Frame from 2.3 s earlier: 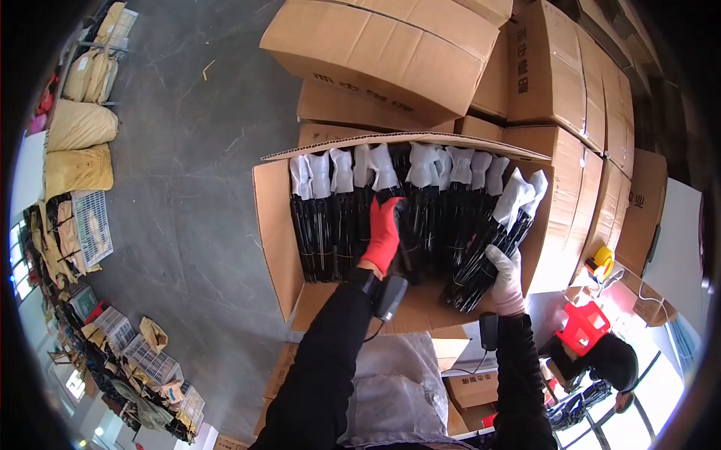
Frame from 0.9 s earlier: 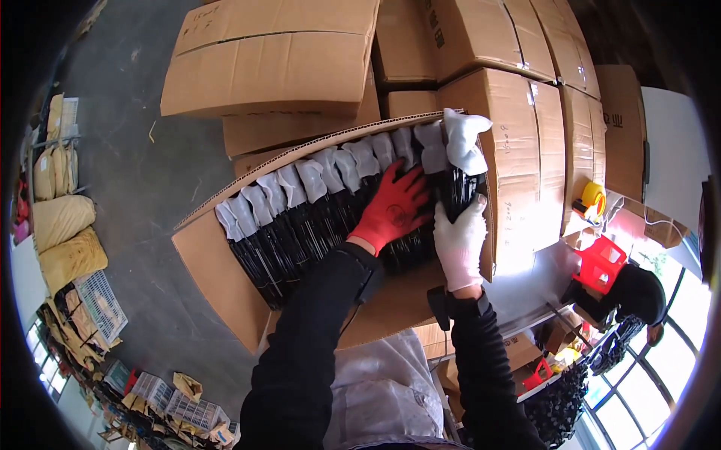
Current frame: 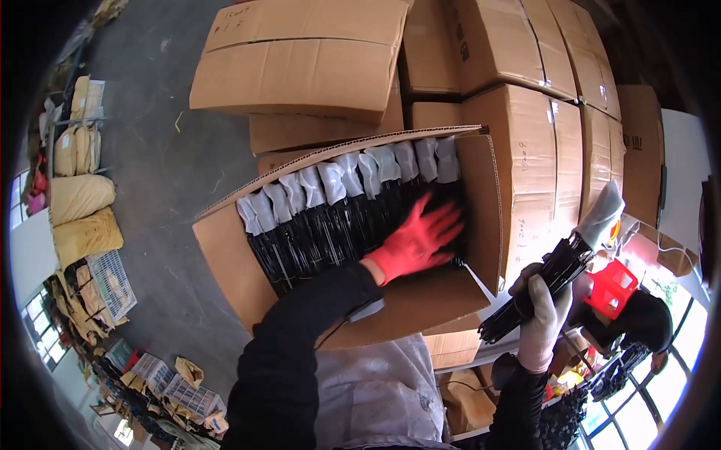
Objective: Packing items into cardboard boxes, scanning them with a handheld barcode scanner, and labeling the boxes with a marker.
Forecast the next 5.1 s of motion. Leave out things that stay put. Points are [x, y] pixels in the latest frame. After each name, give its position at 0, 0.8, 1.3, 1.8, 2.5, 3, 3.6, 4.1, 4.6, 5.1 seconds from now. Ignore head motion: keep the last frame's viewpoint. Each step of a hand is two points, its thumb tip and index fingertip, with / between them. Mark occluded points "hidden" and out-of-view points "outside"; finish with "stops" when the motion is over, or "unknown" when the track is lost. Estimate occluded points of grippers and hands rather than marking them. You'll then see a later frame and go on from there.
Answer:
black umbrella frame bundle with white wrap: [554, 270] [532, 309] [549, 200] [569, 220] stops
black umbrella frame bundle with white wrap: [264, 247] [264, 247] [264, 247] [264, 247] [264, 247] [281, 242] [267, 254] [278, 262] [242, 269] [218, 361]
left hand: [450, 243]/[456, 209] [440, 241]/[444, 206] [432, 234]/[426, 200] [434, 257]/[421, 222] [308, 245]/[274, 242] [323, 263]/[292, 246] [305, 267]/[269, 249] [305, 263]/[276, 242] [280, 300]/[259, 278] [210, 356]/[202, 330]
right hand: [539, 275]/[540, 261] [516, 310]/[527, 302] [534, 228]/[551, 215] [513, 245]/[512, 228] [300, 245]/[298, 236] [268, 194]/[274, 175] [256, 194]/[266, 190] [311, 221]/[308, 210] [276, 251]/[269, 224] [295, 351]/[282, 346]

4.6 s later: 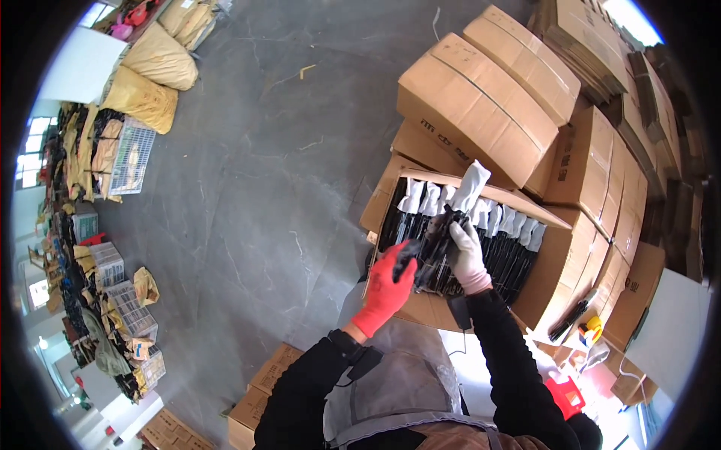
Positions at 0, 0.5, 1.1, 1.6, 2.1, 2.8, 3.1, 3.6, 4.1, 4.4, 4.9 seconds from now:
black umbrella frame bundle with white wrap: [443, 228] [387, 287] [359, 296] [385, 274] [416, 238] [381, 319] [398, 241] [400, 236] [381, 237] [379, 231] [384, 236]
left hand: [422, 267]/[415, 243] [397, 276]/[378, 253] [366, 290]/[359, 269] [388, 280]/[389, 270] [370, 220]/[369, 220] [363, 241]/[366, 238] [391, 163]/[392, 159] [382, 173]/[382, 169] [380, 179]/[382, 174] [383, 180]/[388, 175] [383, 183]/[388, 176]
right hand: [446, 232]/[444, 212] [379, 318]/[359, 310] [380, 280]/[352, 242] [393, 286]/[383, 248] [426, 256]/[405, 235] [380, 312]/[380, 302] [405, 226]/[396, 221] [409, 214]/[400, 215] [378, 256]/[392, 231] [374, 234]/[380, 219] [408, 203]/[409, 201]

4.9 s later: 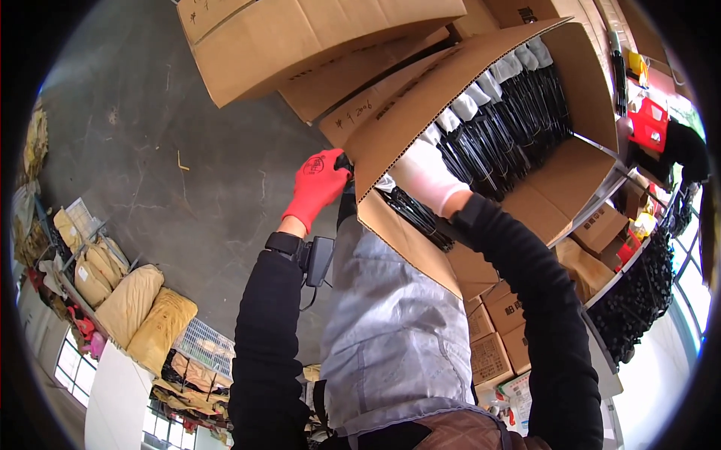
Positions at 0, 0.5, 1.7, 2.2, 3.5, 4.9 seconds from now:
black umbrella frame bundle with white wrap: [411, 214] [404, 215] [406, 192] [410, 206] stops
left hand: [345, 170]/[339, 152] [344, 170]/[335, 157] [344, 157]/[341, 153] [334, 163]/[333, 153] [484, 44]/[497, 25] [521, 80]/[531, 56]
right hand: [389, 160]/[387, 154] [384, 164]/[387, 153] [371, 174]/[373, 170] [412, 154]/[448, 107] [465, 109]/[500, 96] [513, 127]/[522, 107]

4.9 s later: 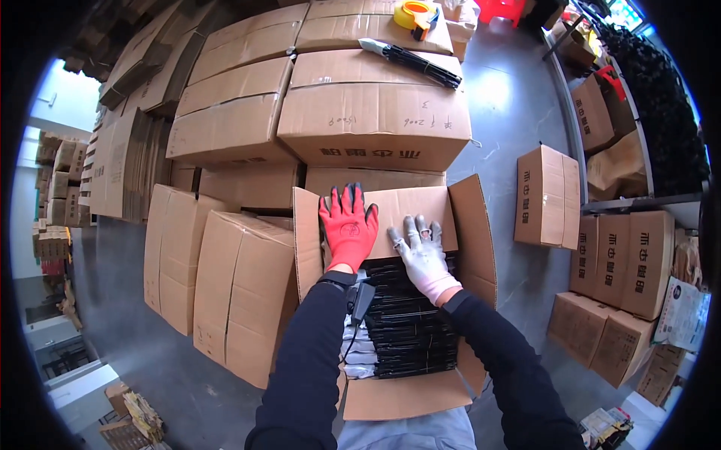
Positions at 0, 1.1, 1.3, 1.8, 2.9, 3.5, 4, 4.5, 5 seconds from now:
cardboard box being packed: [392, 295] [390, 289] [385, 294] [394, 307] [388, 289] [371, 286] [394, 282] [381, 277] [363, 267]
left hand: [373, 209]/[355, 185] [373, 211]/[355, 184] [366, 219]/[353, 195] outside [395, 381]/[384, 360] [297, 307]/[301, 296] [367, 282]/[339, 262] [373, 281]/[348, 261] [350, 199]/[320, 180]
right hand: [405, 249]/[393, 228] [381, 228]/[382, 200] [373, 230]/[375, 202] [378, 242]/[378, 211] [377, 267]/[379, 244] [373, 270]/[375, 248] [412, 289]/[405, 265] [346, 239]/[342, 200] [348, 246]/[339, 207]

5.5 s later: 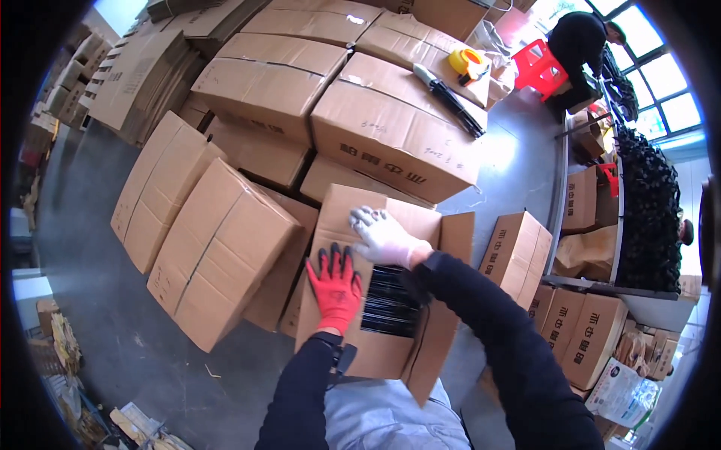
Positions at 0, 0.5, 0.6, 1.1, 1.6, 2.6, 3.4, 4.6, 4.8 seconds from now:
cardboard box being packed: [377, 287] [373, 291] [368, 293] [373, 292] [377, 290] [370, 289] [358, 282] [355, 287] [354, 290]
left hand: [356, 274]/[345, 248] [347, 272]/[336, 248] [346, 273]/[334, 249] [354, 275]/[341, 250] [352, 279]/[333, 256] [361, 281]/[337, 260] [364, 283]/[343, 257] [373, 326]/[342, 318] [370, 327]/[339, 318]
right hand: [360, 247]/[355, 218] [481, 316]/[476, 308] [472, 323]/[467, 316] [407, 427]/[401, 421] [441, 332]/[440, 307] [437, 322]/[437, 314] [352, 287]/[334, 271] [374, 260]/[355, 239] [372, 260]/[353, 240]

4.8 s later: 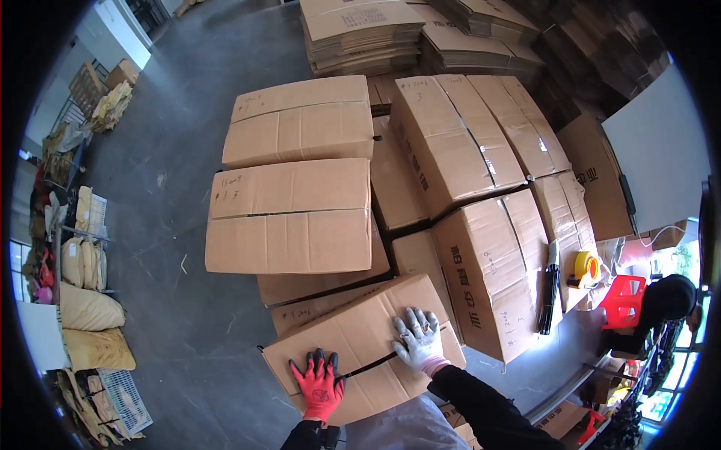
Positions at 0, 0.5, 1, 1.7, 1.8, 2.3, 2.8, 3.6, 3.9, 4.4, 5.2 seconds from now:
cardboard box being packed: [363, 351] [367, 352] [362, 352] [366, 355] [361, 359] [371, 348] [375, 347] [383, 346] [383, 345] [384, 342] [370, 349]
left hand: [343, 382]/[331, 356] [302, 373]/[276, 369] [298, 375]/[275, 371] [315, 378]/[284, 363] [312, 377]/[283, 363] [309, 374]/[288, 359] [392, 304]/[376, 288] [389, 371]/[383, 315] stops
right hand: [396, 346]/[399, 321] [402, 342]/[400, 320] [403, 341]/[396, 320] [408, 355]/[396, 335] [405, 354]/[392, 335] [403, 355]/[392, 336] [399, 363]/[389, 345] [422, 343]/[422, 328] [437, 317]/[440, 303] [423, 343]/[444, 313] [426, 337]/[443, 328]

